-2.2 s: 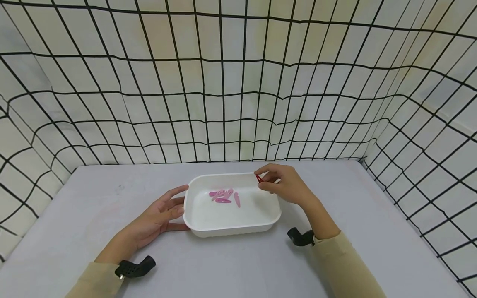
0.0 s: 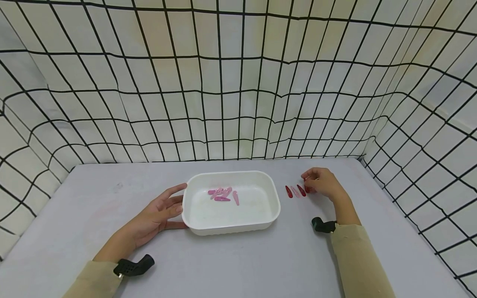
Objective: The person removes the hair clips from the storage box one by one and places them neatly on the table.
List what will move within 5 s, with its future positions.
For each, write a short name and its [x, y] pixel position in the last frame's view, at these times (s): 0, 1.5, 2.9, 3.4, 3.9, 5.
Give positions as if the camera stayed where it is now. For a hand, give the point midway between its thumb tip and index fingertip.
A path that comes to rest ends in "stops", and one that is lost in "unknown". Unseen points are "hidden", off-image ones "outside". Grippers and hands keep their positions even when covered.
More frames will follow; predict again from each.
light pink hair clip: [236, 198] [236, 198] [236, 198] [237, 198] [238, 198] [239, 180]
right hand: [293, 179] [255, 176] [223, 191] [225, 198] [225, 201] [226, 181]

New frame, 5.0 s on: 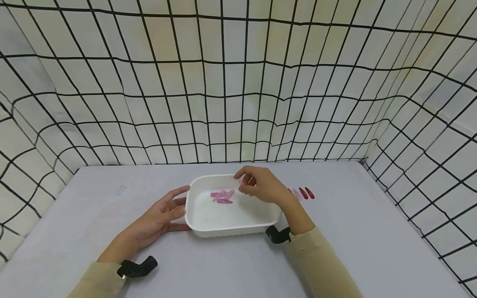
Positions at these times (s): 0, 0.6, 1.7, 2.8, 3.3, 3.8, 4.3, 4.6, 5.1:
light pink hair clip: [241, 182] [265, 182] [297, 172] [308, 175] [312, 180] [314, 187] [314, 190] stops
right hand: [229, 183] [254, 182] [285, 170] [296, 173] [300, 178] [301, 182] [302, 185] [302, 185] [295, 174]

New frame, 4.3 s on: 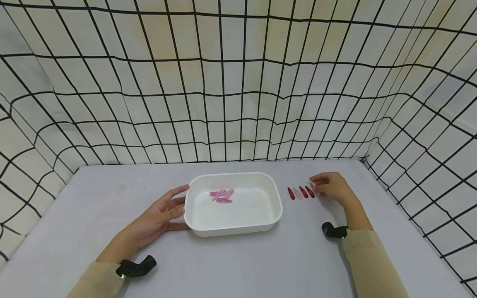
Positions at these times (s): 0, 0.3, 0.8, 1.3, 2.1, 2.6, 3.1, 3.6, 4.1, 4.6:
light pink hair clip: hidden hidden hidden hidden hidden hidden hidden [240, 190] [258, 171] [288, 170]
bright pink hair clip: [216, 194] [216, 194] [216, 194] [216, 194] [213, 194] [225, 194] [239, 205] stops
right hand: [302, 184] [302, 184] [295, 173] [254, 176] [208, 203] [220, 204] [229, 204] [232, 191] [248, 172] [277, 168]

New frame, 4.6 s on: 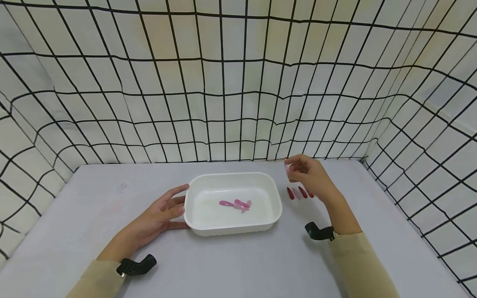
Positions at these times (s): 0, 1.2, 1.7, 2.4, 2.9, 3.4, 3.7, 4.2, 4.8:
light pink hair clip: [288, 170] [314, 173] [318, 180] [319, 188] [318, 188] stops
right hand: [276, 168] [302, 168] [306, 174] [306, 181] [306, 183] [305, 183] [297, 178] [269, 173] [237, 168]

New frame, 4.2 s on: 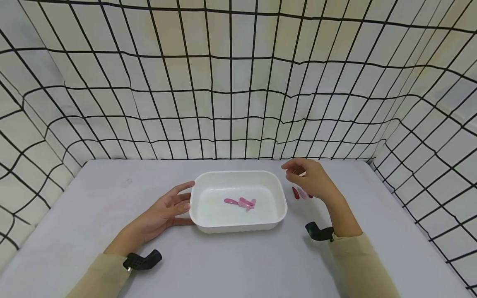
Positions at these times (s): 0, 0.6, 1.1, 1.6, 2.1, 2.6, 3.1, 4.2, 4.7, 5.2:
light pink hair clip: hidden hidden hidden hidden hidden [243, 204] [238, 200] [245, 178] [254, 176] [272, 166]
right hand: [275, 172] [244, 167] [234, 182] [229, 194] [229, 203] [231, 207] [228, 200] [235, 178] [242, 174] [260, 162]

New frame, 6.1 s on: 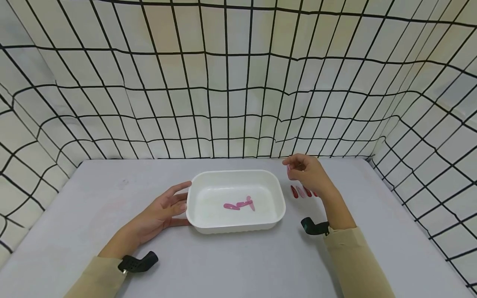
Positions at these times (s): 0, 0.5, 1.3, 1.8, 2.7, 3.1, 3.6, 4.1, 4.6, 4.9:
light pink hair clip: [288, 170] [288, 179] [285, 188] [287, 193] stops
bright pink hair clip: [244, 204] [244, 204] [244, 204] [244, 204] [244, 204] [244, 204] [244, 204] [243, 208] [245, 215] [245, 216]
right hand: [276, 169] [275, 174] [274, 185] [277, 184] [277, 166] [250, 181] [233, 202] [233, 209] [235, 213] [236, 213]

